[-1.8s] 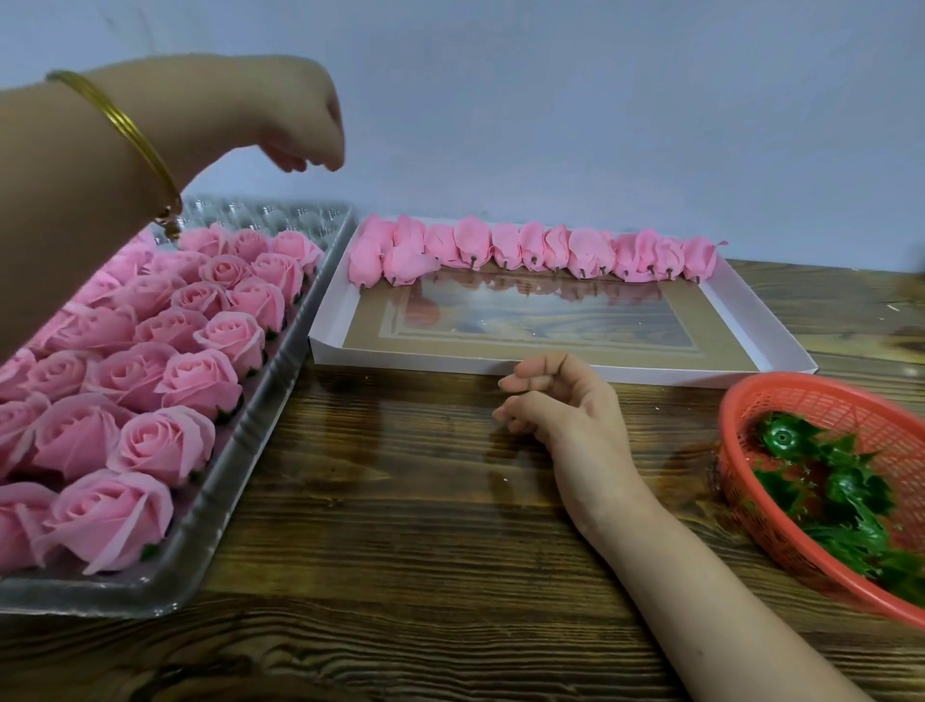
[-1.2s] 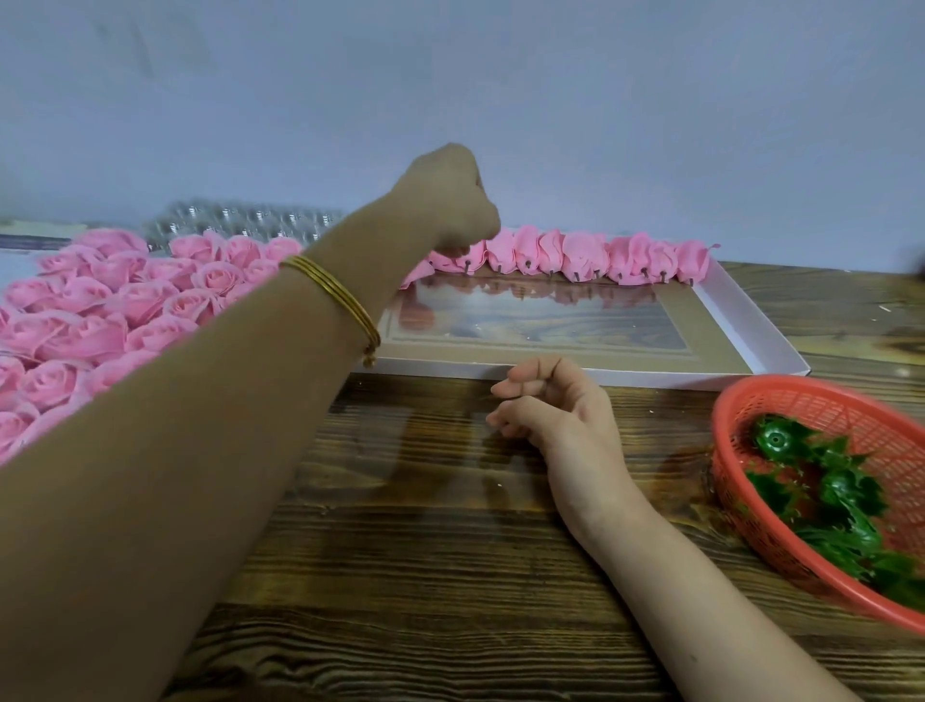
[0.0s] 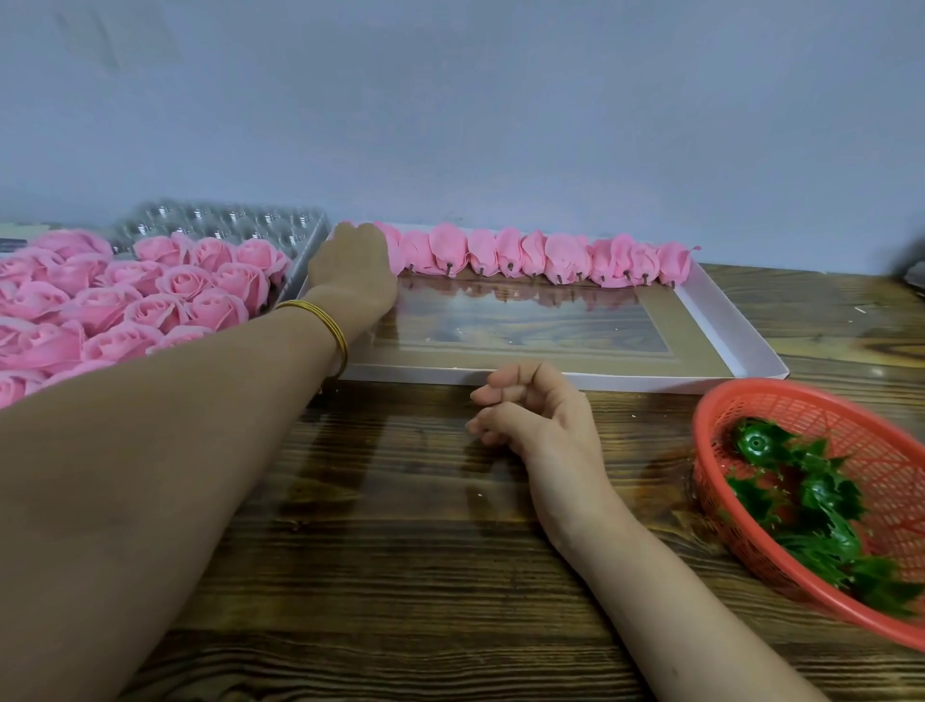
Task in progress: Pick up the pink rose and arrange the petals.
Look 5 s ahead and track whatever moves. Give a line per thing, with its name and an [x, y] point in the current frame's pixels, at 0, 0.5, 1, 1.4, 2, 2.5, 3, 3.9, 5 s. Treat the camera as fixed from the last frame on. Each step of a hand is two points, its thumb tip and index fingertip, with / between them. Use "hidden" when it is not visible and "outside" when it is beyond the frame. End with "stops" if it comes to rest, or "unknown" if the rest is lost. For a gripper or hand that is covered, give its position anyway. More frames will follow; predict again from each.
pink soap rose: hidden [394, 261] [394, 265] [396, 264] [426, 251] [491, 295] [479, 359] [499, 366] [498, 368]
left hand: [380, 264]/[371, 248] [377, 264]/[374, 249] [378, 258]/[377, 251] [397, 271]/[386, 262] [424, 263]/[409, 250] [496, 308]/[482, 294] [494, 373]/[470, 361] [500, 398]/[492, 375] [484, 380]/[477, 359]
right hand: [476, 424]/[482, 385] [477, 425]/[482, 383] [479, 424]/[480, 387] [477, 427]/[479, 392] [480, 426]/[478, 393] [493, 384]/[482, 365] [497, 391]/[470, 384] [478, 379]/[478, 377] [476, 399]/[480, 379]

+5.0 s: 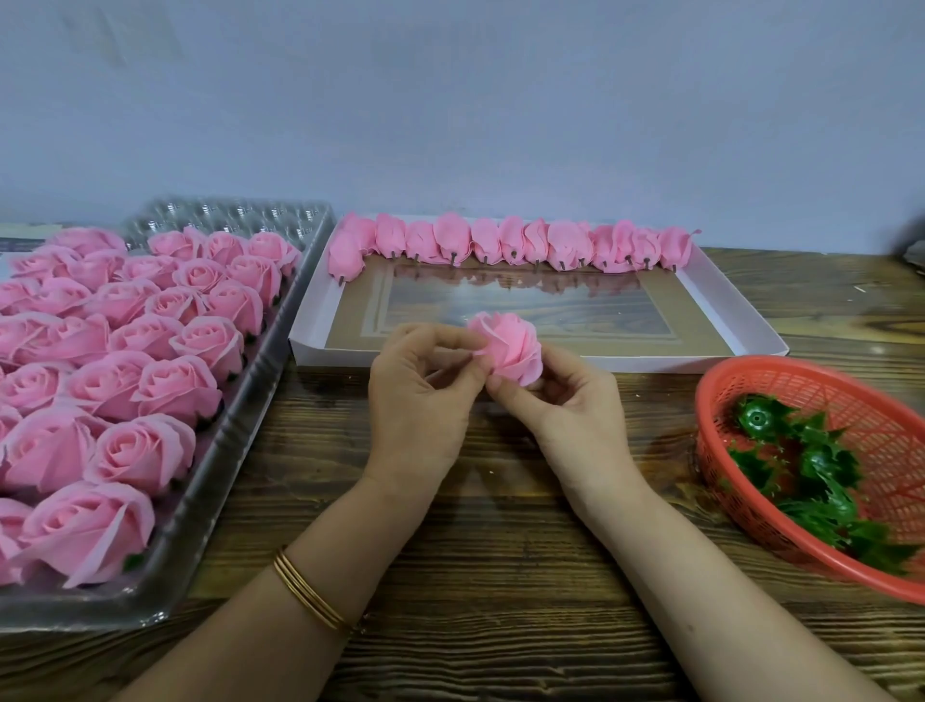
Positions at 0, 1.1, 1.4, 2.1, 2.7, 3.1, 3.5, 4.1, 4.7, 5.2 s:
pink soap rose: [507, 347] [474, 362] [471, 359] [470, 363] [481, 377] [494, 384] [497, 384] [452, 351] [460, 352] [463, 351]
left hand: [492, 362]/[486, 341] [506, 374]/[519, 347] [506, 369]/[503, 347] [527, 391]/[513, 394] [524, 441]/[511, 406] [537, 428]/[520, 403] [536, 420]/[519, 398] [516, 371]/[495, 372] [517, 373]/[500, 377] [519, 368]/[506, 378]
right hand: [485, 381]/[489, 362] [474, 406]/[492, 357] [479, 393]/[509, 343] [487, 380]/[515, 342] [462, 395]/[493, 351] [474, 396]/[500, 348] [473, 396]/[502, 338] [522, 387]/[518, 351] [460, 414]/[474, 400] [454, 407]/[485, 407]

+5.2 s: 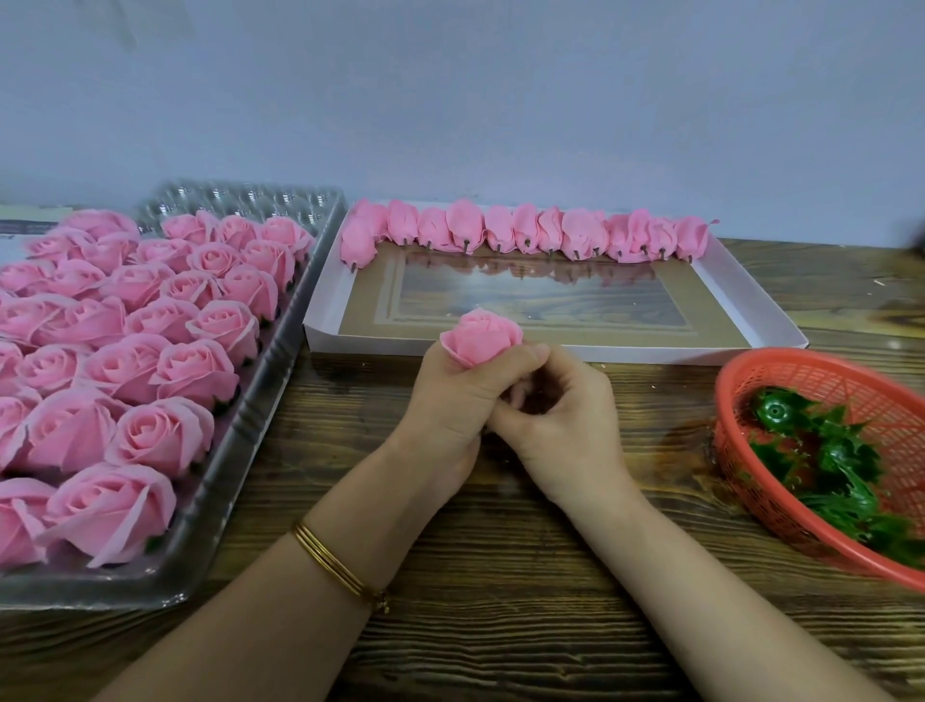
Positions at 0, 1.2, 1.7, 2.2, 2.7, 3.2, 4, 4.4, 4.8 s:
pink soap rose: [481, 339] [478, 343] [492, 360] [496, 368] [493, 375] [471, 344] stops
left hand: [537, 356]/[525, 366] [536, 370]/[523, 377] [543, 376]/[535, 363] [554, 388]/[554, 355] [556, 391]/[561, 379] [531, 349]/[503, 357] [532, 335]/[526, 356] [544, 341]/[538, 338] [540, 366]/[532, 376]
right hand: [473, 394]/[504, 395] [468, 401]/[483, 394] [517, 346]/[518, 347] [496, 354]/[506, 352] [495, 369]/[504, 355] [502, 401]/[509, 369] [466, 399]/[488, 374] [476, 401]/[474, 346] [476, 400]/[468, 373]

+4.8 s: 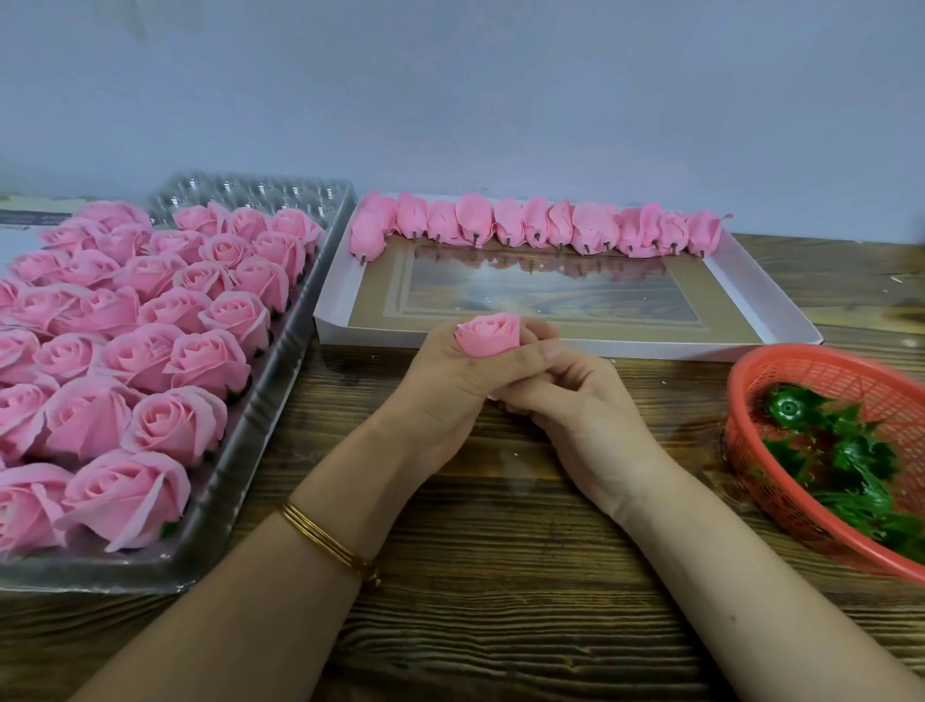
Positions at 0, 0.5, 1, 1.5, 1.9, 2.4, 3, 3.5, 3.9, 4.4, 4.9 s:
pink soap rose: [488, 336] [488, 333] [485, 334] [504, 356] [504, 361] [508, 368] [474, 333] [484, 336] [480, 336] [493, 334] [485, 332]
left hand: [551, 359]/[543, 369] [553, 354]/[545, 354] [541, 344]/[538, 353] [562, 364]/[543, 356] [560, 372]/[563, 360] [565, 372]/[571, 377] [532, 320]/[510, 341] [552, 356]/[538, 346] [548, 326]/[546, 338] [553, 358]/[548, 349] [540, 333]/[545, 338]
right hand: [487, 393]/[478, 366] [481, 395]/[477, 344] [518, 394]/[485, 350] [515, 345]/[521, 342] [511, 354]/[506, 351] [497, 364]/[506, 356] [478, 401]/[488, 367] [481, 400]/[485, 330] [476, 400]/[475, 358] [487, 388]/[488, 343] [478, 396]/[489, 368]

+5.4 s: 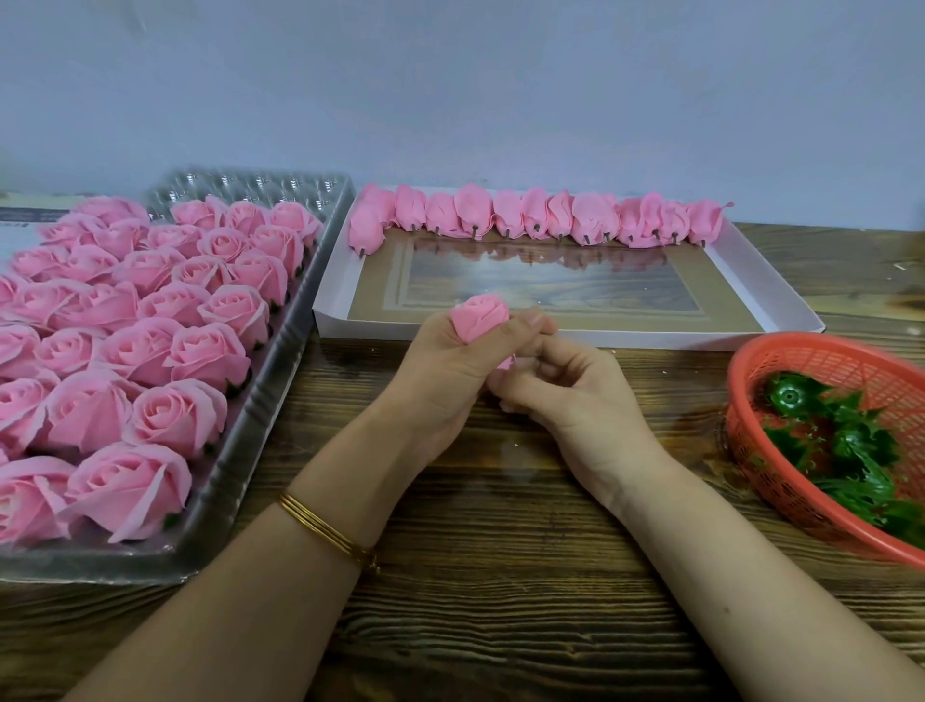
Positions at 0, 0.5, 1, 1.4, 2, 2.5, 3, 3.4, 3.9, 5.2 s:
pink soap rose: [480, 320] [506, 349] [504, 354] [503, 353] [487, 333] [463, 317] [483, 322] stops
left hand: [535, 323]/[547, 333] [553, 348]/[554, 342] [552, 361]/[555, 351] [551, 361]/[554, 349] [543, 334]/[524, 357] [524, 303]/[498, 329] [540, 305]/[532, 329] [541, 307]/[540, 324] [532, 307]/[535, 329] [537, 318]/[541, 339]
right hand: [480, 382]/[484, 357] [528, 328]/[520, 330] [513, 342]/[511, 344] [511, 342]/[509, 342] [547, 326]/[519, 334] [470, 388]/[487, 360] [476, 382]/[487, 351] [476, 376]/[482, 347] [473, 379]/[486, 350] [480, 382]/[485, 360]

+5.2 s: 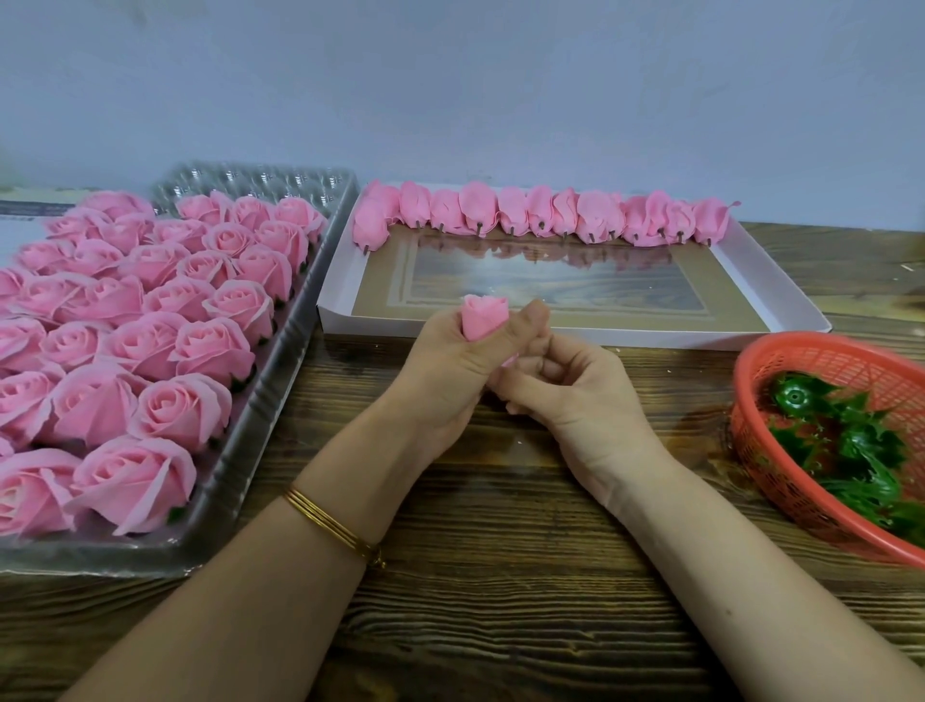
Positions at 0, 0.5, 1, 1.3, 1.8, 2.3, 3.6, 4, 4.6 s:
pink soap rose: [484, 317] [482, 318] [487, 319] [477, 318] [509, 353] [510, 356] [490, 327] stops
left hand: [543, 315]/[545, 337] [548, 319]/[545, 339] [547, 326]/[552, 337] [541, 316]/[535, 328] [561, 365]/[566, 344] [567, 366]/[584, 351] [548, 311]/[540, 331] [559, 312]/[544, 344] [546, 311]/[545, 321]
right hand: [484, 379]/[489, 358] [484, 380]/[485, 357] [484, 381]/[489, 362] [518, 374]/[517, 344] [520, 337]/[515, 332] [513, 349]/[515, 336] [481, 383]/[501, 342] [486, 386]/[496, 356] [488, 391]/[496, 363]

